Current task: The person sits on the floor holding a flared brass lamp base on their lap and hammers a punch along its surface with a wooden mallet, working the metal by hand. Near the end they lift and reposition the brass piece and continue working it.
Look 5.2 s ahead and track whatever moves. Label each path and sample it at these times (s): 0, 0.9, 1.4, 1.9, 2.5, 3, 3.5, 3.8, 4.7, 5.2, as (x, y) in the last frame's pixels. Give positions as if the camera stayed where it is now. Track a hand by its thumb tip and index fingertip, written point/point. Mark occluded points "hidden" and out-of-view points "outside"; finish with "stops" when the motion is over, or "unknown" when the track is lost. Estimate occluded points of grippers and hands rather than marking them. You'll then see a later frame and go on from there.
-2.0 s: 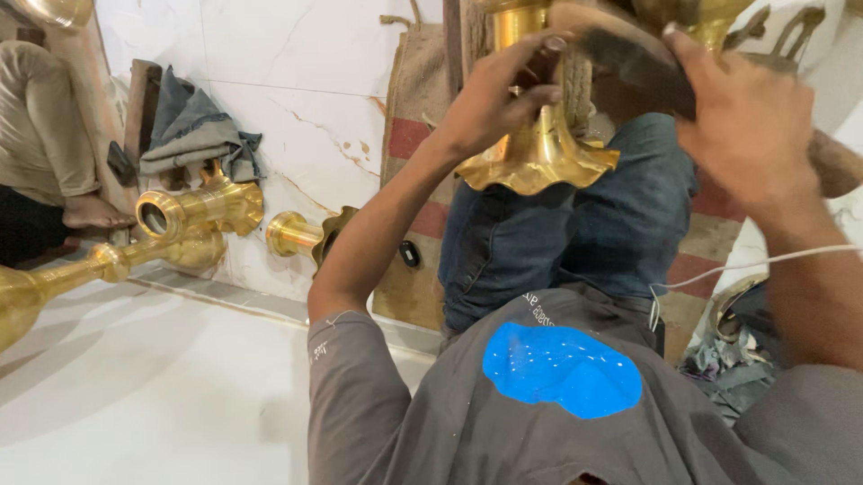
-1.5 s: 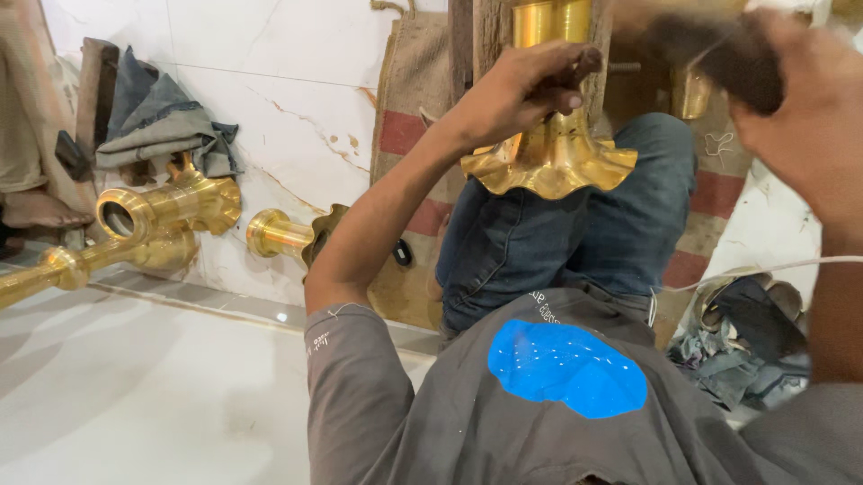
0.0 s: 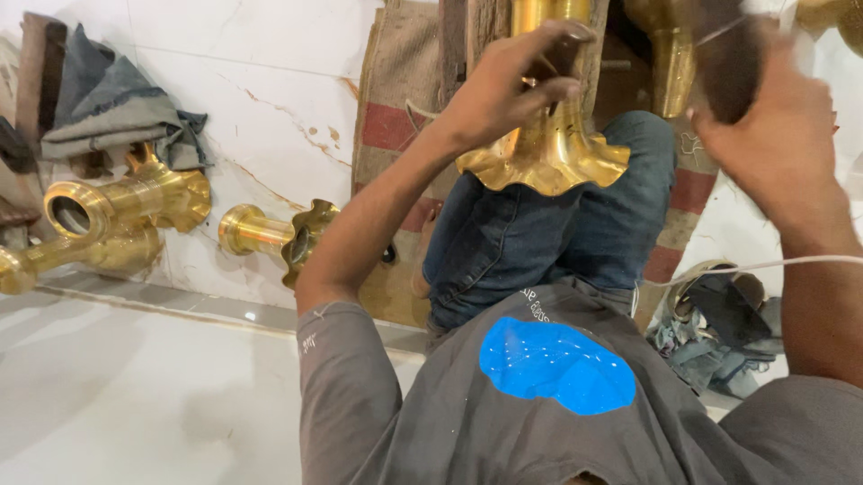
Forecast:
wooden mallet stick: (731, 81) (764, 106) (791, 73) (747, 84) (732, 81) (706, 68) (702, 11) (680, 19) (671, 44) (668, 94)
small metal punch: (561, 57) (572, 79) (569, 70) (559, 71) (552, 76) (522, 66) (512, 72) (511, 74) (514, 81) (424, 94)
flared brass lamp base: (546, 113) (546, 113) (546, 113) (546, 113) (546, 113) (546, 113) (546, 113) (546, 113) (546, 113) (542, 78)
left hand: (573, 88)/(583, 34) (578, 104)/(593, 67) (576, 101)/(586, 65) (566, 104)/(567, 73) (559, 104)/(566, 70) (547, 89)/(539, 56) (535, 90)/(533, 63) (532, 93)/(531, 67) (532, 98)/(535, 71) (421, 61)/(417, 40)
right hand: (696, 111)/(746, 31) (752, 125)/(786, 75) (738, 113)/(771, 45) (735, 109)/(741, 27) (707, 93)/(707, 13) (708, 87)/(702, 6) (672, 52)/(681, 12) (668, 59)/(675, 21) (655, 57)/outside (615, 157)/(668, 81)

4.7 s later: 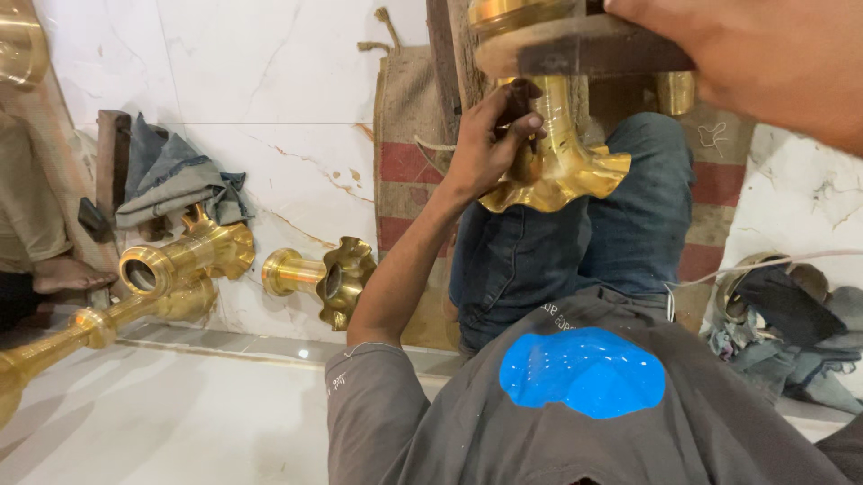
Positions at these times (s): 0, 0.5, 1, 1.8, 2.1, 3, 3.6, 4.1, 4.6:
wooden mallet stick: (667, 44) (675, 92) (625, 97) (675, 31) (656, 49) (665, 69) (668, 98) (712, 55) hidden
small metal punch: (518, 102) (435, 127) (429, 123) (520, 82) (509, 91) (517, 84) (519, 70) (545, 76) (533, 85)
flared brass lamp base: (545, 113) (534, 102) (527, 105) (539, 127) stops
left hand: (537, 115)/(537, 90) (428, 98)/(423, 79) (434, 113)/(418, 88) (531, 106)/(526, 62) (524, 109)/(518, 72) (525, 101)/(533, 63) (533, 96)/(529, 41) (555, 97)/(564, 67) (550, 100)/(545, 64)
right hand: (654, 59)/outside (630, 161)/(673, 79) (599, 116)/(619, 63) (661, 76)/(660, 5) (655, 64)/(642, 3) (656, 93)/(659, 13) (644, 112)/(653, 32) (691, 72)/(722, 3) unknown

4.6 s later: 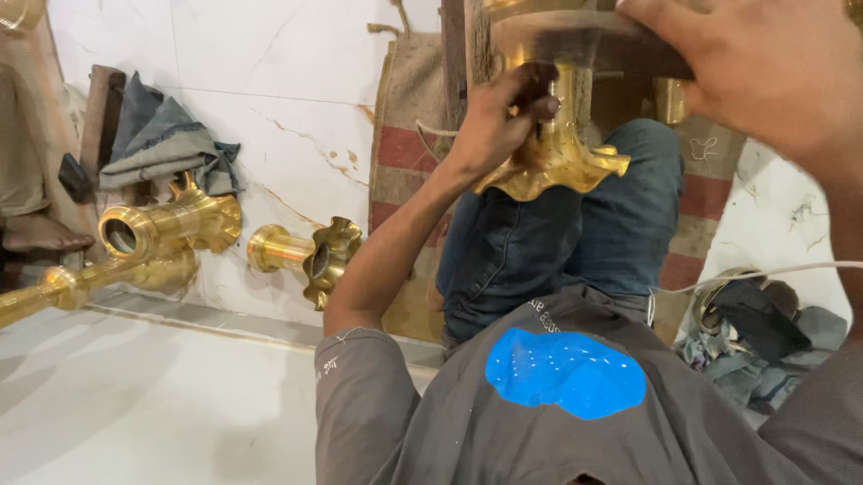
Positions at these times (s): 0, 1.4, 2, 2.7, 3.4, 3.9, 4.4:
wooden mallet stick: hidden (788, 84) (777, 75) (746, 88) (744, 74) (754, 31) (709, 78)
small metal punch: (537, 86) (575, 94) (569, 90) (559, 96) (563, 90) (554, 83) (542, 72)
left hand: (552, 102)/(551, 67) (572, 120)/(585, 95) (572, 120)/(584, 85) (569, 117)/(576, 88) (572, 116)/(576, 87) (562, 106)/(565, 81) (551, 93)/(552, 63)

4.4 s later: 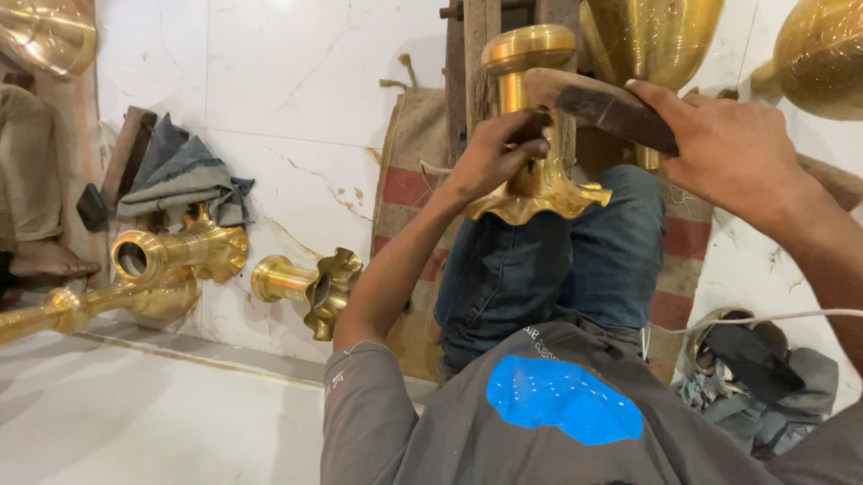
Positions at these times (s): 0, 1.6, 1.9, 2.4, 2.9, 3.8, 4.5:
wooden mallet stick: (681, 135) hidden (638, 79) (640, 142) (606, 161) (666, 116) (659, 151)
small metal punch: (534, 127) (516, 140) (514, 136) (411, 147) (436, 134) (538, 128) (535, 128)
flared brass lamp base: (537, 139) (537, 139) (537, 139) (532, 128) (531, 131) (515, 154) (515, 154)
left hand: (543, 145)/(543, 119) (533, 148)/(535, 130) (533, 147)/(536, 125) (418, 115)/(413, 99) (447, 125)/(438, 108) (538, 145)/(549, 111) (541, 152)/(548, 124)

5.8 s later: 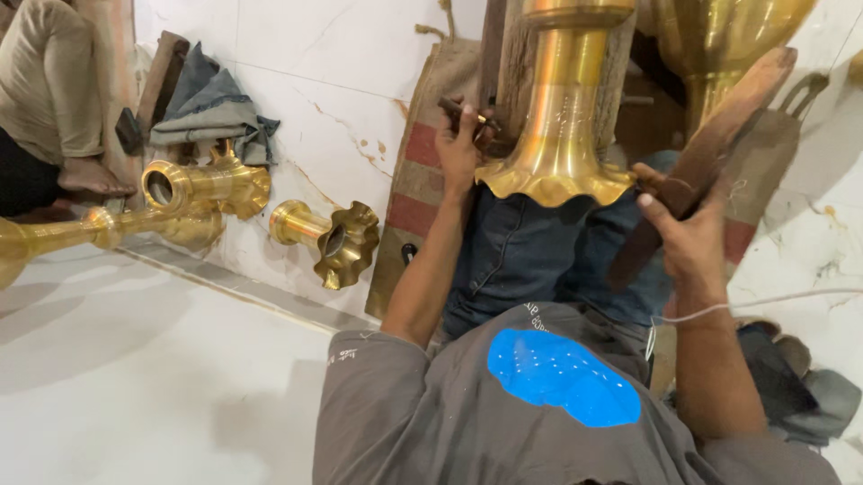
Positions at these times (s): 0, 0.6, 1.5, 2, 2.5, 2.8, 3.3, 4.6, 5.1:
wooden mallet stick: (701, 164) (748, 191) (735, 126) (692, 102) (698, 114) (688, 146) (748, 112) (727, 103) (732, 124)
small metal punch: (465, 115) (512, 85) (579, 98) (550, 109) (565, 110) (563, 88) (590, 107) (573, 105) (566, 105)
flared brass lamp base: (564, 108) (572, 124) stops
left hand: (466, 86)/(460, 71) (541, 92)/(533, 53) (575, 125)/(588, 89) (562, 125)/(560, 95) (562, 135)/(564, 108) (575, 119)/(583, 85) (579, 132)/(599, 103) (577, 130)/(583, 97) (572, 129)/(576, 101)
right hand: (640, 194)/(687, 149) (685, 195)/(743, 164) (705, 147)/(753, 72) (685, 116)/(699, 51) (673, 156)/(690, 86) (667, 168)/(705, 93) (698, 157)/(773, 90) (707, 134)/(740, 87) (700, 129)/(731, 72)

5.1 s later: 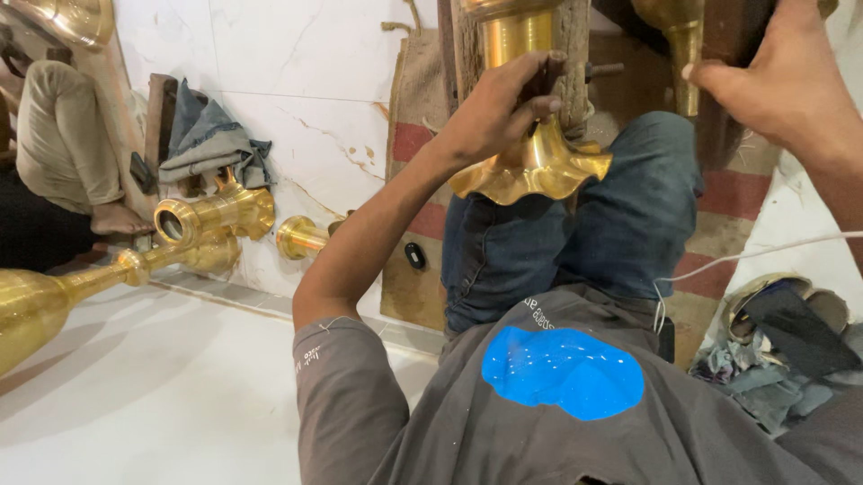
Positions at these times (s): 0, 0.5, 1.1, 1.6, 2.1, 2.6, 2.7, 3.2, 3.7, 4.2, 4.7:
wooden mallet stick: (728, 67) (677, 42) (700, 56) (687, 32) (660, 55) (670, 57) (692, 62) (702, 107) outside (759, 41) (796, 34)
small metal punch: (546, 77) (546, 80) (517, 84) (514, 92) (523, 96) (532, 97) (537, 96) (579, 75) (600, 69) (574, 74) (585, 73)
left hand: (556, 101)/(556, 72) (556, 104)/(558, 64) (540, 105)/(530, 71) (536, 106)/(527, 81) (538, 118)/(534, 85) (549, 115)/(546, 88) (555, 117)/(553, 91) (582, 108)/(587, 52) (609, 100)/(620, 47) (591, 98)/(583, 54) (599, 100)/(605, 63)
right hand: (694, 78)/(720, 10) (685, 85)/(702, 11) (689, 82)/(693, 26) (668, 53)/(677, 5) (684, 94)/(664, 31) (670, 85)/outside (699, 104)/(642, 9) (698, 143)/(713, 63) (837, 33)/(841, 35) (754, 64)/(773, 3) (774, 74)/(787, 15)

